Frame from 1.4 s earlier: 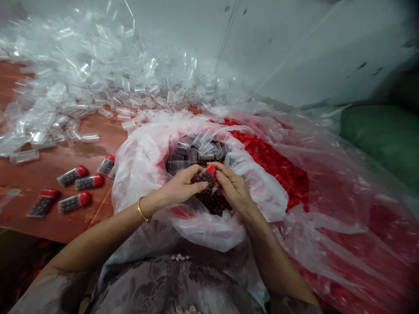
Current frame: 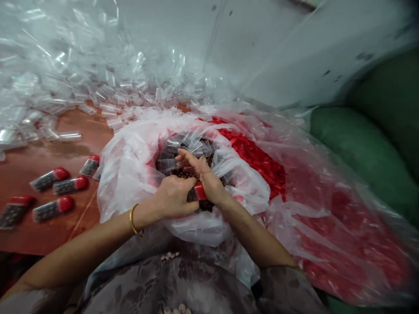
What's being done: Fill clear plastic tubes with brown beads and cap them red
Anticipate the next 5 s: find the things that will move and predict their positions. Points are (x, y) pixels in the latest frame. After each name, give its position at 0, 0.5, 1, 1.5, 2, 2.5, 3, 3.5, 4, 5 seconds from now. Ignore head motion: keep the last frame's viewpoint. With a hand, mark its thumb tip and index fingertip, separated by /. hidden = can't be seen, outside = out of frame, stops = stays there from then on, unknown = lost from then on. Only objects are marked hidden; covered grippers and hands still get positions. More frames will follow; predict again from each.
clear plastic tube: (192, 194) (121, 196) (36, 199) stops
red cap: (200, 192) (127, 194) (53, 197) stops
clear plastic tube: hidden hidden hidden hidden hidden (189, 182) (197, 174) (206, 164) (194, 173) (187, 174)
red cap: hidden hidden hidden hidden (199, 183) (200, 184) (225, 158) (229, 160) (206, 172) (195, 168)
right hand: (202, 155)/(177, 150) (237, 151)/(239, 150) unknown

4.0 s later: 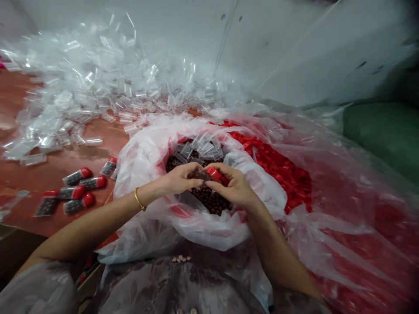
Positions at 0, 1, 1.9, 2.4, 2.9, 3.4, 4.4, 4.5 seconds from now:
clear plastic tube: (202, 174) (196, 176) (198, 196) (105, 186) (193, 186) (195, 184) (199, 187) (198, 187)
red cap: (214, 174) (203, 170) (204, 195) (109, 175) (194, 175) (195, 172) (197, 176) (196, 176)
left hand: (210, 185)/(205, 177) (202, 181)/(199, 180) (195, 198)/(194, 193) (133, 181)/(127, 177) (185, 191)/(190, 184) (196, 180)/(194, 185) stops
right hand: (206, 180)/(206, 172) (205, 177)/(197, 162) (200, 160)/(182, 152) (269, 146)/(263, 150) (183, 188)/(186, 163) (183, 185)/(190, 163) (184, 189)/(188, 168) (184, 188)/(188, 167)

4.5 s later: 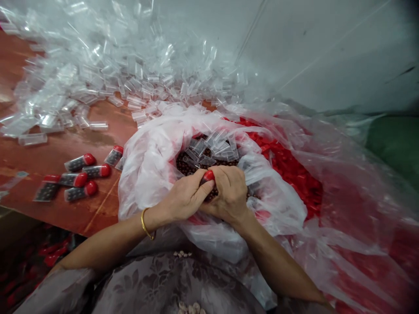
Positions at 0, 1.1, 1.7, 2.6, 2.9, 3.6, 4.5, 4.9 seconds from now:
clear plastic tube: (209, 189) hidden hidden (54, 220) stops
red cap: (209, 176) hidden hidden (38, 234) stops
clear plastic tube: hidden hidden (198, 180) (196, 180) (202, 180) (224, 179) (219, 179) (216, 177)
red cap: hidden hidden (258, 177) (257, 174) (265, 174) (268, 186) (229, 168) (235, 166)
left hand: (212, 181)/(209, 187) (95, 161)/(96, 140) (194, 175)/(204, 180) (195, 178)/(190, 180) unknown
right hand: (197, 190)/(205, 168) (287, 163)/(288, 165) (250, 177)/(249, 176) (251, 179)/(249, 177) (257, 177)/(253, 177) (264, 178)/(262, 181) (232, 180)/(224, 163) (233, 177)/(230, 161)

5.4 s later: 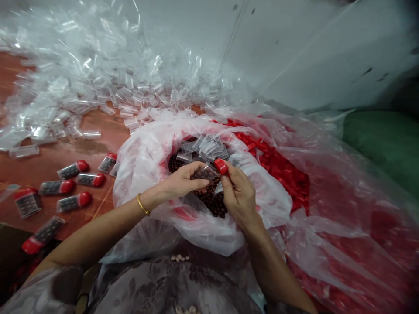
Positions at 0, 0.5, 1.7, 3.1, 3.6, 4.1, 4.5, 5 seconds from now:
clear plastic tube: (208, 174) (205, 177) (203, 194) (143, 188) (75, 185) (156, 182) (200, 185) (201, 186)
red cap: (221, 166) (214, 168) (211, 193) (148, 179) (81, 173) (161, 171) (199, 171) (201, 173)
left hand: (216, 185)/(210, 176) (217, 186)/(208, 178) (214, 203)/(203, 199) (175, 191)/(169, 186) (94, 182)/(86, 179) (165, 183)/(164, 175) (204, 182)/(203, 182) (208, 184)/(204, 184)
right hand: (223, 177)/(217, 160) (222, 178)/(214, 159) (214, 155)/(192, 148) (266, 158)/(256, 150) unknown

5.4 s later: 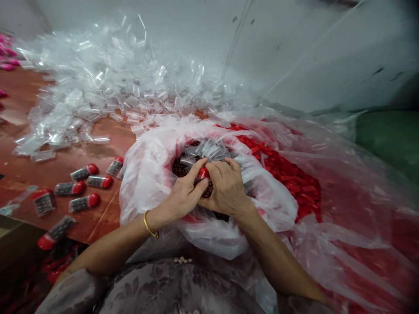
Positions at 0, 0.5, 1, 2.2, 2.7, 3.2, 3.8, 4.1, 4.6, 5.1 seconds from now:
clear plastic tube: (205, 186) (202, 185) (204, 187) hidden hidden hidden hidden hidden (74, 196) (74, 196)
red cap: (203, 174) (202, 174) (202, 175) hidden hidden hidden hidden hidden (82, 186) (82, 186)
clear plastic tube: hidden hidden hidden hidden hidden (205, 165) (209, 173) (210, 181) (199, 169) (200, 171)
red cap: hidden hidden hidden hidden hidden (264, 188) (249, 188) (253, 186) (240, 187) (219, 170)
left hand: (206, 179)/(207, 160) (205, 179)/(206, 167) (204, 180)/(204, 170) unknown
right hand: (197, 188)/(201, 169) (195, 188)/(201, 176) (194, 193)/(201, 171) (285, 176)/(280, 168) (291, 174)/(291, 177) (266, 162)/(257, 166) (249, 168)/(237, 174) (254, 168)/(241, 173) (235, 170)/(234, 167) (204, 175)/(205, 170)

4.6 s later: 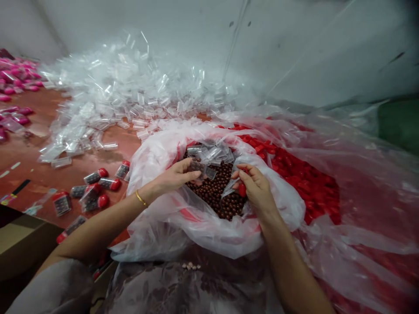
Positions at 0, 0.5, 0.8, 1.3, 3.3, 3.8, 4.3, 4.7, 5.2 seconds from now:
clear plastic tube: (197, 169) (198, 170) (199, 170) (192, 167) (188, 190) (139, 191) (87, 192) hidden hidden
red cap: (241, 187) (217, 169) (223, 171) (203, 161) (193, 189) (143, 188) (99, 187) hidden hidden
left hand: (207, 177)/(203, 174) (207, 177)/(202, 178) (207, 174)/(204, 175) (204, 171)/(201, 173) (210, 203)/(202, 195) unknown
right hand: (237, 170)/(236, 167) (204, 176)/(206, 171) (217, 161)/(213, 162) (208, 158)/(199, 154) (197, 170)/(184, 149) (284, 164)/(280, 158) (267, 162)/(269, 161) (266, 167)/(268, 165) (274, 172)/(273, 169)

